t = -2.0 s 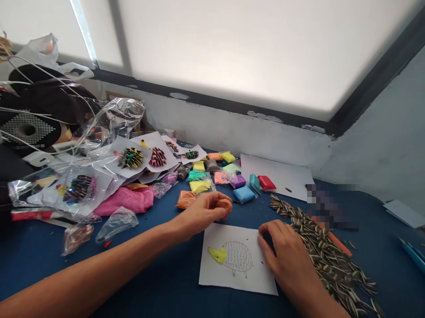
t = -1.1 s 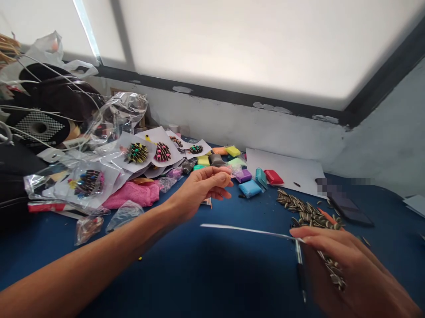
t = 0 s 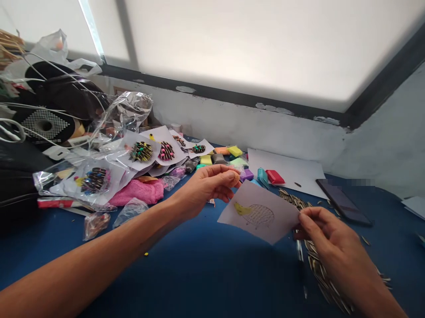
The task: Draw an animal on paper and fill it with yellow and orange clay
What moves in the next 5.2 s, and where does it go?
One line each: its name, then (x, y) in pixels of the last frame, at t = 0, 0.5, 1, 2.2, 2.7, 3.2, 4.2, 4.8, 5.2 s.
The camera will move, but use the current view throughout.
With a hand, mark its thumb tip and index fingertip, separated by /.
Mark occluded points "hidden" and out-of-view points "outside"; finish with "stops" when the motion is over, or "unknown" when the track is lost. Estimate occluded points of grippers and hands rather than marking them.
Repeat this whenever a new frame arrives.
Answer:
white paper with hedgehog drawing and yellow clay head: (258, 214) (233, 253) (234, 269) stops
piece of orange clay: (232, 179) (228, 175) (252, 217) (257, 236) (262, 239) (265, 241) (256, 248) (259, 243) (258, 252)
left hand: (238, 174)/(240, 179) (236, 169)/(238, 173) (263, 211)/(263, 217) (269, 249)/(264, 223) (275, 246)/(270, 235) (281, 249)/(265, 241) (266, 264)/(253, 257) (268, 253)/(261, 245) (272, 254)/(263, 252)
right hand: (294, 210)/(296, 221) (264, 229)/(266, 239) (282, 229)/(274, 228) (266, 243)/(260, 231) (269, 249)/(263, 239) (261, 251)/(256, 244) (266, 253)/(252, 250) (275, 246)/(257, 245) (261, 253)/(254, 253)

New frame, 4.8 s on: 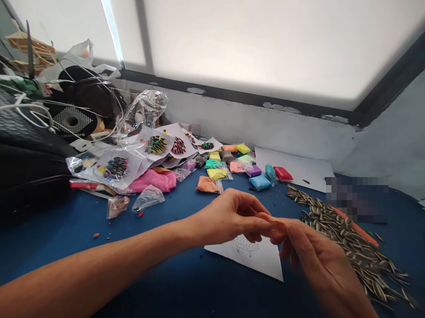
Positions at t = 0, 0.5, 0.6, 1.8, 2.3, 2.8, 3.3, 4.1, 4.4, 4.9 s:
piece of orange clay: (272, 225) (272, 232) (277, 236) (266, 232) (268, 230) (276, 226) (276, 227) (279, 234) (276, 234) (279, 241)
left hand: (282, 230)/(274, 227) (286, 229)/(277, 232) (291, 234)/(280, 236) (279, 252)/(271, 221) (284, 245)/(271, 230) (280, 233)/(281, 227) (272, 240)/(288, 232) (278, 245)/(298, 246) (296, 246)/(286, 252) (293, 259)/(279, 258)
right hand: (289, 226)/(270, 230) (275, 231)/(267, 236) (267, 236)/(267, 250) (272, 231)/(270, 237) (274, 228)/(272, 233) (283, 230)/(277, 222) (283, 226)/(273, 221) (280, 228)/(278, 218) (277, 232)/(275, 230) (279, 232)/(276, 237)

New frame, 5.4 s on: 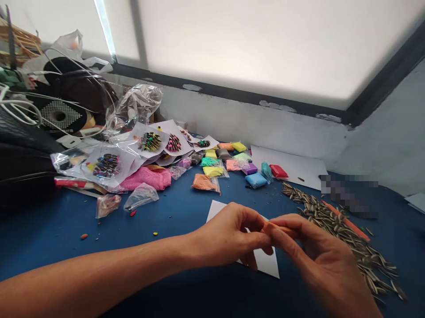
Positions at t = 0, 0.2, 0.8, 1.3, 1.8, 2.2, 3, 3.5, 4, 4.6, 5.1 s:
piece of orange clay: (270, 230) (270, 231) (272, 238) (282, 226) (277, 228) (279, 227) (268, 232) (267, 226) (268, 233) (264, 228) (261, 229)
left hand: (287, 240)/(277, 247) (286, 249)/(279, 253) (290, 233)/(276, 242) (285, 224)/(271, 229) (278, 217)/(271, 225) (287, 228)/(277, 228) (279, 247)/(267, 241) (273, 240)/(264, 234) (281, 233)/(280, 232) (280, 221)/(279, 230) (277, 220)/(274, 236)
right hand: (273, 231)/(269, 220) (272, 227)/(271, 235) (275, 222)/(269, 225) (269, 228)/(263, 226) (265, 231)/(255, 226) (267, 226)/(260, 231) (276, 224)/(270, 224) (280, 219)/(272, 224) (280, 221)/(268, 229) (269, 231)/(261, 211) (275, 233)/(263, 213)

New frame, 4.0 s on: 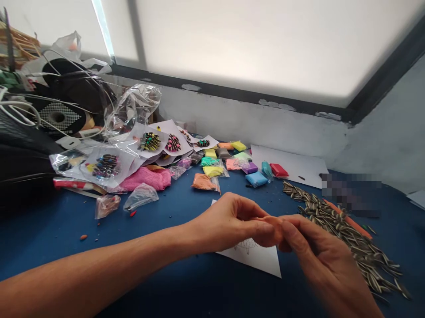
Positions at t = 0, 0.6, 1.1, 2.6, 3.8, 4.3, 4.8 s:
white paper with hedgehog drawing and yellow clay head: (246, 246) (246, 246) (246, 246) (246, 246) (256, 246) stops
piece of orange clay: (268, 231) (264, 227) (261, 228) (260, 238) (274, 232) (264, 233) (260, 236)
left hand: (282, 231)/(281, 231) (280, 220)/(279, 229) (278, 218)/(274, 235) (276, 226)/(266, 229) (233, 209)/(234, 212) (241, 212)/(246, 211) (247, 266)/(253, 220)
right hand: (281, 220)/(268, 228) (270, 230)/(262, 210) (275, 231)/(263, 212) (272, 227)/(262, 230) (279, 215)/(270, 216) (270, 221)/(268, 225) (267, 224)/(266, 229)

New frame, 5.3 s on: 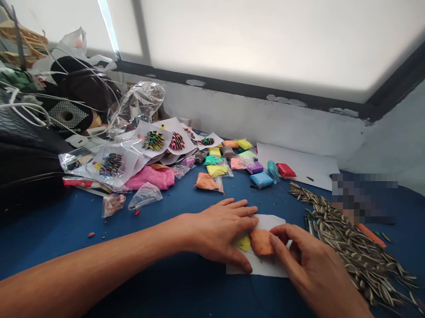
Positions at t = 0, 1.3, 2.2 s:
left hand: (252, 274)/(261, 225) (252, 273)/(267, 226) (252, 273)/(268, 231)
right hand: (272, 235)/(270, 241) (275, 262)/(255, 238) (275, 259)/(255, 234)

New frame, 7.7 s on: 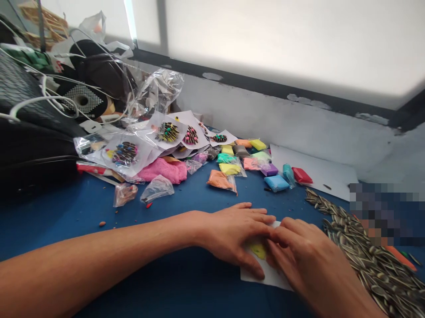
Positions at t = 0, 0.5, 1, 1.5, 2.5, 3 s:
piece of orange clay: (273, 254) (277, 254) (272, 258) (279, 254) (282, 254) (282, 257)
left hand: (261, 279)/(282, 242) (263, 280)/(280, 241) (264, 279)/(284, 239) (266, 279)/(283, 233) (254, 215)/(253, 220) (277, 237)/(282, 218)
right hand: (273, 238)/(267, 244) (283, 250)/(274, 243) (272, 253)/(265, 246) (297, 257)/(283, 240) (317, 253)/(296, 241) (313, 261)/(290, 244)

